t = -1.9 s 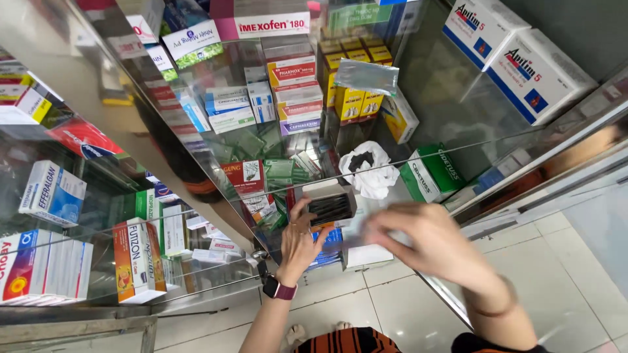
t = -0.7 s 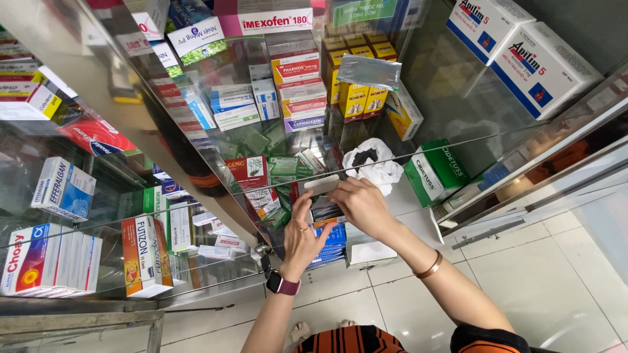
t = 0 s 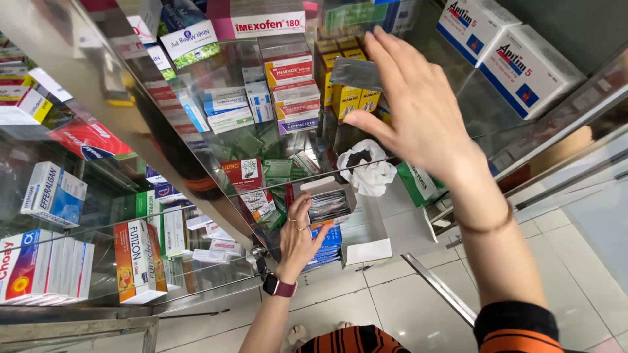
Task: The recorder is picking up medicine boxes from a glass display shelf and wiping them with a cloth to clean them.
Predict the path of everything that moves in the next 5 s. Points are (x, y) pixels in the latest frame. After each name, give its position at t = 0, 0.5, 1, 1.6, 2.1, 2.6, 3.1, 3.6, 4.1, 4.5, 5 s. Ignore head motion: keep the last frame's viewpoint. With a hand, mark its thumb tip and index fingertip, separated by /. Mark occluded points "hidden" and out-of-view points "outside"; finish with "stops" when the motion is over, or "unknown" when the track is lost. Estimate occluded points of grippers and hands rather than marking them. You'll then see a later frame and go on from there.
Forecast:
red ginger tea box: (328, 202) (329, 198) (321, 201) (320, 204) (339, 192) (353, 194) (358, 190) (358, 186) (356, 187) (351, 185) (349, 188)
silver foil sachet: (357, 74) (383, 168) (339, 202) (322, 207) hidden hidden hidden hidden hidden hidden hidden
left hand: (332, 225)/(308, 200) (330, 224)/(309, 201) (332, 224)/(309, 197) (331, 224)/(303, 198) (327, 224)/(302, 197) (317, 218)/(286, 196) (327, 214)/(310, 189) (334, 217)/(323, 195) (323, 213)/(311, 202) (318, 211)/(319, 195) (319, 212)/(320, 200)
right hand: (346, 115)/(374, 37) (400, 187)/(385, 168) (345, 201)/(346, 186) (337, 206)/(326, 198) (324, 220)/(316, 201) (332, 225)/(338, 189) (355, 200)/(360, 178) (346, 203)/(353, 173) (342, 212)/(339, 208) (338, 213)/(335, 204) (337, 212)/(334, 209)

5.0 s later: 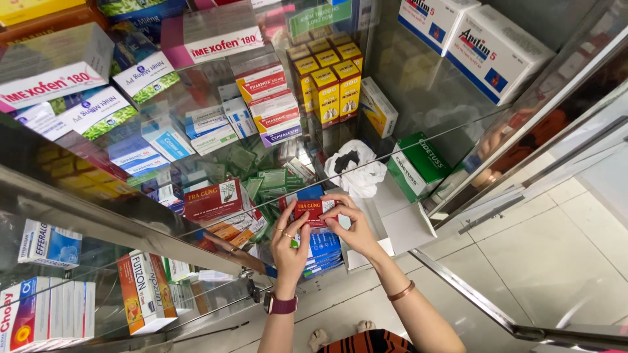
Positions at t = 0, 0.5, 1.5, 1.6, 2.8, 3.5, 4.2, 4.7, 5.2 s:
white wiping cloth: (355, 169) (351, 163) (307, 206) (314, 224) (331, 252) (329, 268) (382, 272) (333, 251) (343, 134)
white and blue Apitim 5 box: (496, 54) (496, 54) (496, 54) (496, 54) (496, 54) (475, 56) (380, 249) (386, 287) (430, 286)
left hand: (308, 226)/(307, 213) (322, 237)/(306, 214) (335, 248)/(288, 224) (348, 262)/(307, 225) (333, 248)/(319, 225) (337, 286)/(341, 253) (408, 294)/(415, 280) (330, 259)/(342, 240) (377, 151)/(364, 119)
right hand: (326, 223)/(323, 221) (335, 180)/(335, 154) (315, 208)/(316, 191) (323, 221)/(323, 201) (409, 241)/(424, 230) (496, 74)/(513, 42) (423, 259)/(388, 239) (386, 310)/(385, 264) (427, 303)/(434, 264)

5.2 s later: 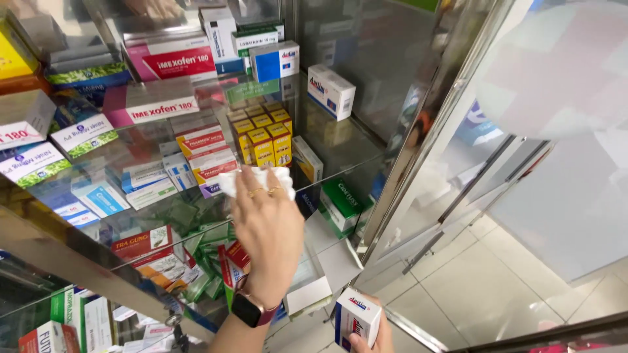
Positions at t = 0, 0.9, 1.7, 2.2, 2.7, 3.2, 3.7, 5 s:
white wiping cloth: (257, 182) (166, 243) (330, 214) (299, 275) (281, 282) (290, 303) (280, 315) (254, 312)
white and blue Apitim 5 box: (357, 319) (352, 308) (350, 276) (317, 298) (313, 295) (321, 148) (342, 110) hidden
left hand: (277, 192)/(264, 168) (185, 265)/(177, 223) (334, 238)/(342, 206) (299, 277)/(308, 269) (281, 279)/(295, 269) (280, 302)/(286, 290) (273, 315)/(287, 301) (254, 312)/(265, 300)
right hand: (352, 334)/(359, 297) (348, 319)/(348, 291) (373, 258)/(343, 257) (319, 303)/(317, 275) (321, 299)/(329, 274) (326, 159)/(333, 120) (348, 109)/(341, 92) (284, 116)/(297, 77)

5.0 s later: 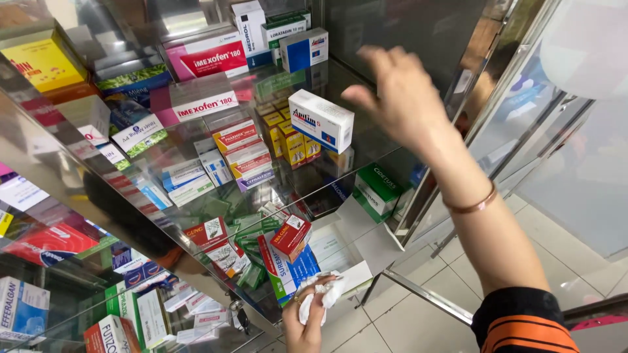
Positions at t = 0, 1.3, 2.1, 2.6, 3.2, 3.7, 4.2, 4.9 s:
white wiping cloth: (320, 295) (318, 304) (332, 261) (293, 272) (342, 299) (318, 288) (319, 286) (304, 286)
white and blue Apitim 5 box: (321, 120) (324, 148) (348, 284) (330, 285) (359, 202) (404, 62) (419, 64) (419, 64)
white and blue Apitim 5 box: (304, 50) (304, 50) (304, 50) (304, 50) (304, 50) (304, 50) (304, 50) (291, 47)
left hand: (320, 296)/(329, 284) (317, 310)/(319, 285) (336, 273)/(344, 242) (289, 271)/(296, 248) (344, 307)/(337, 283) (319, 293)/(319, 279) (319, 293)/(318, 278) (301, 292)/(300, 278)
right hand: (347, 100)/(361, 58) (330, 169)/(333, 121) (367, 268)/(349, 251) (345, 306)/(341, 274) (372, 223)/(380, 183) (415, 69)/(433, 53) (342, 73)/(345, 32) (282, 62)/(280, 35)

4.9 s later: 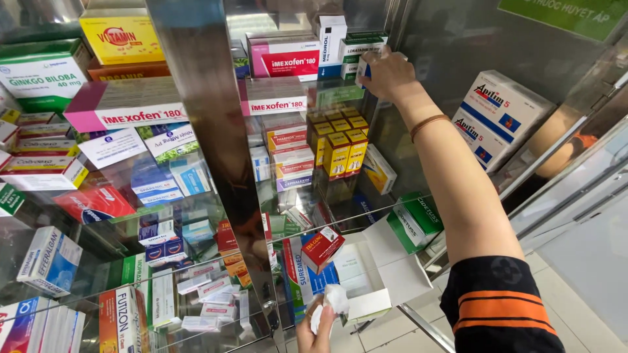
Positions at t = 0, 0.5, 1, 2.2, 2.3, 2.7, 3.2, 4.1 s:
white wiping cloth: (332, 304) (332, 305) (348, 315) (345, 308) (361, 308) (392, 326) (343, 292) (375, 322)
white and blue Apitim 5 box: (370, 69) (379, 80) (379, 142) (362, 299) (373, 293) (383, 292) (368, 326) (521, 60)
left hand: (329, 310)/(329, 295) (329, 310)/(329, 297) (346, 318)/(351, 307) (362, 316)/(330, 280) (379, 327)/(374, 293) (404, 343)/(423, 322) (342, 292)/(346, 281) (374, 323)/(381, 307)
right hand: (361, 81)/(365, 56) (372, 71)/(390, 49) (405, 160)/(400, 150) (380, 317)/(359, 290) (389, 315)/(371, 280) (412, 297)/(380, 291) (372, 333)/(371, 294) (527, 67)/(543, 45)

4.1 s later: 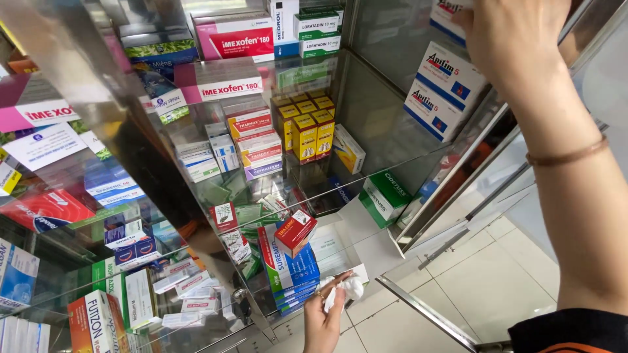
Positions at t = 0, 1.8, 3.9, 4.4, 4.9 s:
white wiping cloth: (343, 289) (331, 289) hidden (330, 260) (337, 268)
white and blue Apitim 5 box: (456, 18) (479, 36) stops
left hand: (342, 289)/(349, 274) (327, 287)/(333, 276) unknown

